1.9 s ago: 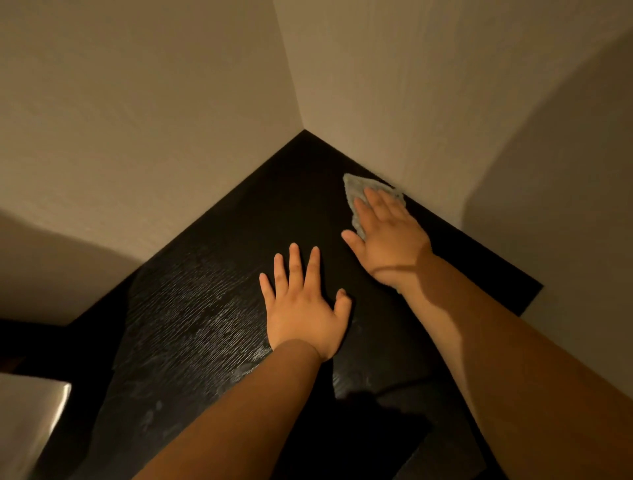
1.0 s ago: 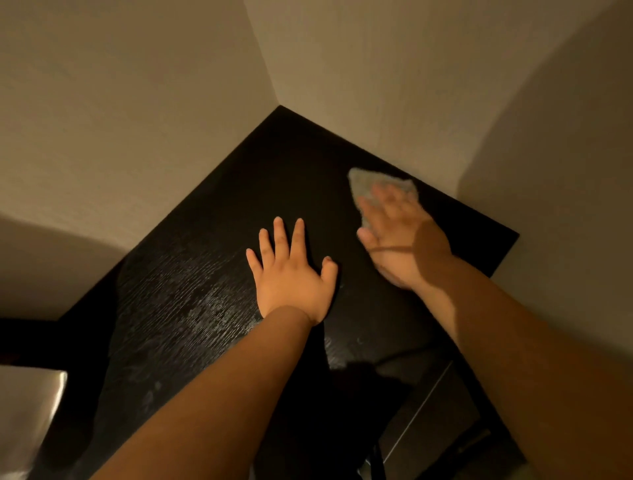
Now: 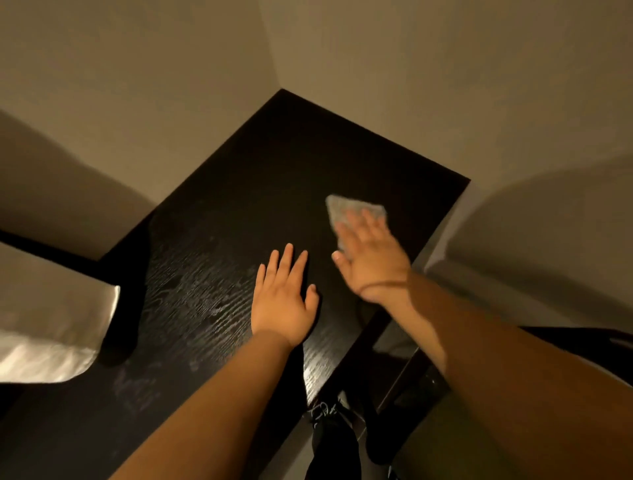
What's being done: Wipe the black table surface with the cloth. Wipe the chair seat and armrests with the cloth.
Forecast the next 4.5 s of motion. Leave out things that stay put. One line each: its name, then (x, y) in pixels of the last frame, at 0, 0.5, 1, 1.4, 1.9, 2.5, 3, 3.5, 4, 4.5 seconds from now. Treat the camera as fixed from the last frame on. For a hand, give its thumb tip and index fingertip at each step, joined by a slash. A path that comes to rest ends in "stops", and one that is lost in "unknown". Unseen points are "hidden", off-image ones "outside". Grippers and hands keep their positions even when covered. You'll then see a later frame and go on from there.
small grey cleaning cloth: (354, 216) (342, 260) (366, 273) (362, 363) outside (460, 469) (436, 451) (439, 433) (435, 450) (428, 442)
left hand: (311, 285)/(302, 253) (309, 339)/(298, 299) (309, 338)/(297, 298) (311, 344)/(301, 308) outside/(402, 439) outside/(415, 460) (402, 464)/(403, 430) (410, 450)/(408, 414) stops
right hand: (337, 249)/(343, 220) (327, 298)/(329, 264) (351, 301)/(353, 279) (370, 371)/(375, 377) outside outside/(457, 464) (427, 466)/(433, 449) (424, 458)/(432, 429) (419, 477)/(425, 431) (419, 464)/(421, 427)

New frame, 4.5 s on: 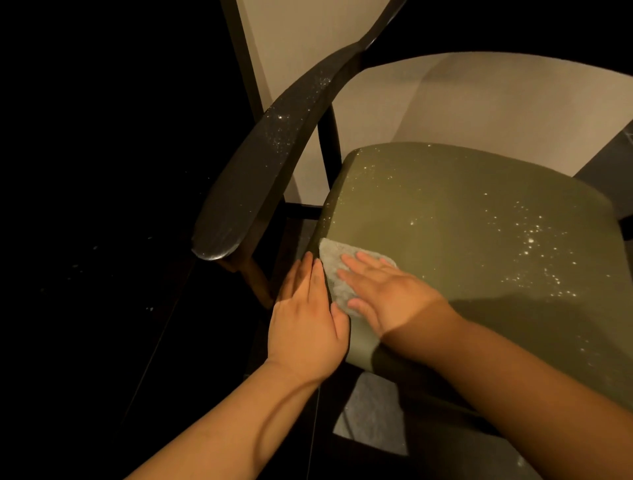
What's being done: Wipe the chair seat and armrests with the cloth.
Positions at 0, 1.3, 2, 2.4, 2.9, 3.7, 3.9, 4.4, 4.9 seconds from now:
small grey cleaning cloth: (348, 269) (308, 262) (331, 257) (360, 251) (371, 256) (392, 253) (418, 285) (423, 286) (405, 262)
left hand: (334, 304)/(314, 261) (325, 347)/(307, 298) (333, 328)/(316, 284) (330, 272)/(324, 234) (338, 275)/(326, 235) (345, 276)/(334, 237) (345, 275)/(334, 236) (350, 274)/(339, 236) (360, 277)/(341, 236)
right hand: (347, 298)/(337, 269) (304, 268)/(310, 274) (342, 271)/(331, 247) (358, 275)/(358, 247) (365, 282)/(364, 250) (376, 273)/(395, 234) (412, 315)/(419, 268) (415, 321)/(423, 269) (390, 282)/(402, 241)

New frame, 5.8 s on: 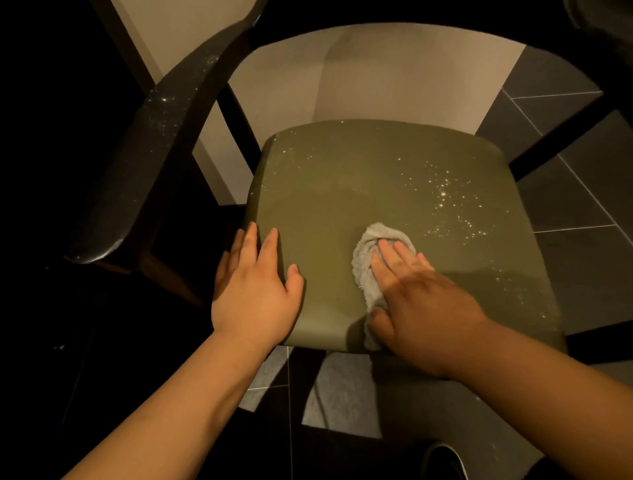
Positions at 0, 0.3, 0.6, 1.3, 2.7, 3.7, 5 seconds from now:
small grey cleaning cloth: (378, 267) (374, 244) (410, 256) (399, 262) (514, 273) (522, 274) (513, 269)
left hand: (292, 259)/(271, 223) (298, 262)/(282, 226) (334, 268)/(323, 228) (328, 267)/(321, 229) (333, 269)/(322, 229) (389, 286)/(384, 240) (388, 287)/(382, 241)
right hand: (376, 307)/(372, 250) (359, 268)/(369, 223) (397, 279)/(405, 233) (388, 299)/(390, 245) (510, 315)/(510, 269) (499, 305)/(501, 275) (475, 265)/(507, 236)

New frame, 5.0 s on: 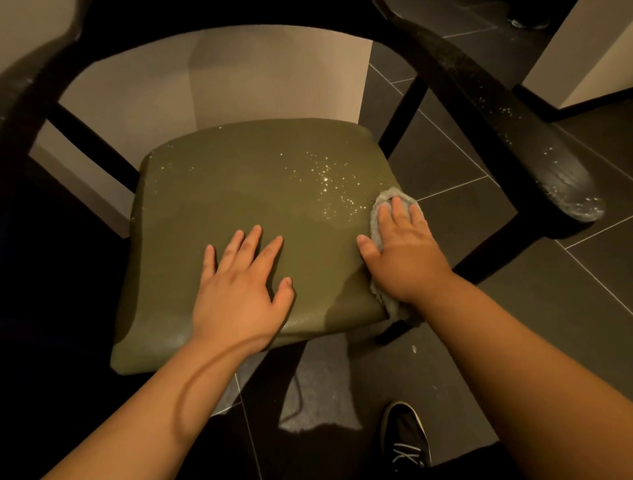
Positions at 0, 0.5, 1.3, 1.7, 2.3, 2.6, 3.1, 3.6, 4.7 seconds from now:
small grey cleaning cloth: (392, 233) (372, 236) (331, 225) (349, 227) (375, 205) (374, 207) (375, 207) (372, 201) (309, 207)
left hand: (286, 277)/(276, 236) (286, 278)/(276, 237) (286, 277)/(277, 234) (286, 276)/(276, 235) (286, 276)/(276, 235) (286, 278)/(276, 237) (285, 278)/(277, 237) (285, 277)/(276, 237) (260, 243)/(243, 209)
right hand: (360, 237)/(384, 205) (327, 261)/(350, 215) (300, 259)/(315, 208) (312, 262)/(336, 217) (356, 217)/(370, 184) (353, 236)/(369, 201) (351, 237)/(370, 198) (347, 225)/(366, 191) (302, 237)/(297, 195)

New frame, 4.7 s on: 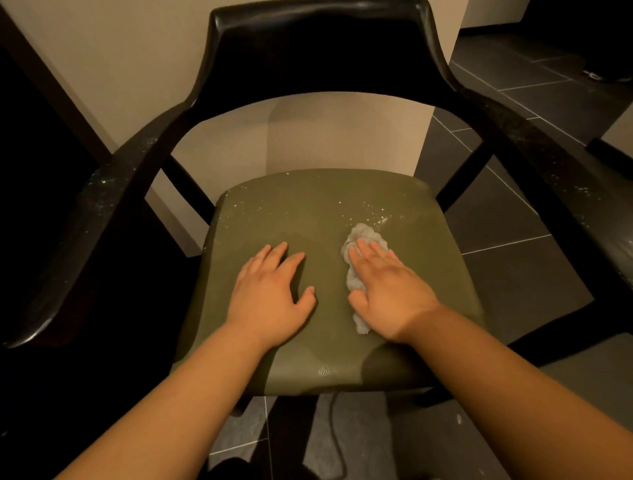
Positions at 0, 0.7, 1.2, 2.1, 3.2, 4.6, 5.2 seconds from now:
small grey cleaning cloth: (362, 257) (369, 221) (375, 219) (401, 207) (398, 179) (349, 190) (334, 182)
left hand: (312, 287)/(300, 251) (313, 277)/(302, 244) (309, 247)/(302, 223) (316, 240)/(308, 211) stops
right hand: (353, 287)/(351, 244) (353, 236)/(369, 205) (360, 226)/(377, 195) (384, 216)/(410, 189) (381, 190)/(402, 168) (338, 213)/(342, 189) (324, 201)/(327, 177)

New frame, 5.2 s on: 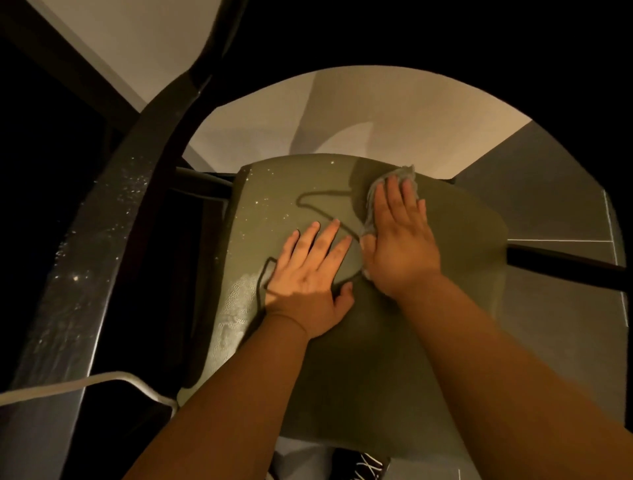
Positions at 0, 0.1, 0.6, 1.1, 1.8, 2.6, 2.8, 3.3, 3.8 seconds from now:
small grey cleaning cloth: (390, 203) (391, 213) (380, 224) (357, 230) (327, 250) (326, 222) (326, 243) (336, 227) (347, 219)
left hand: (345, 280)/(340, 234) (346, 281)/(343, 235) (341, 286)/(343, 236) (320, 293)/(320, 242) (285, 275)/(262, 228) (282, 286)/(259, 240) stops
right hand: (368, 233)/(383, 185) (371, 248)/(389, 201) (358, 259)/(376, 212) (336, 268)/(352, 220) (308, 298)/(319, 243) (298, 260)/(321, 209) (307, 281)/(325, 230) (317, 254)/(336, 208) (323, 236)/(351, 197)

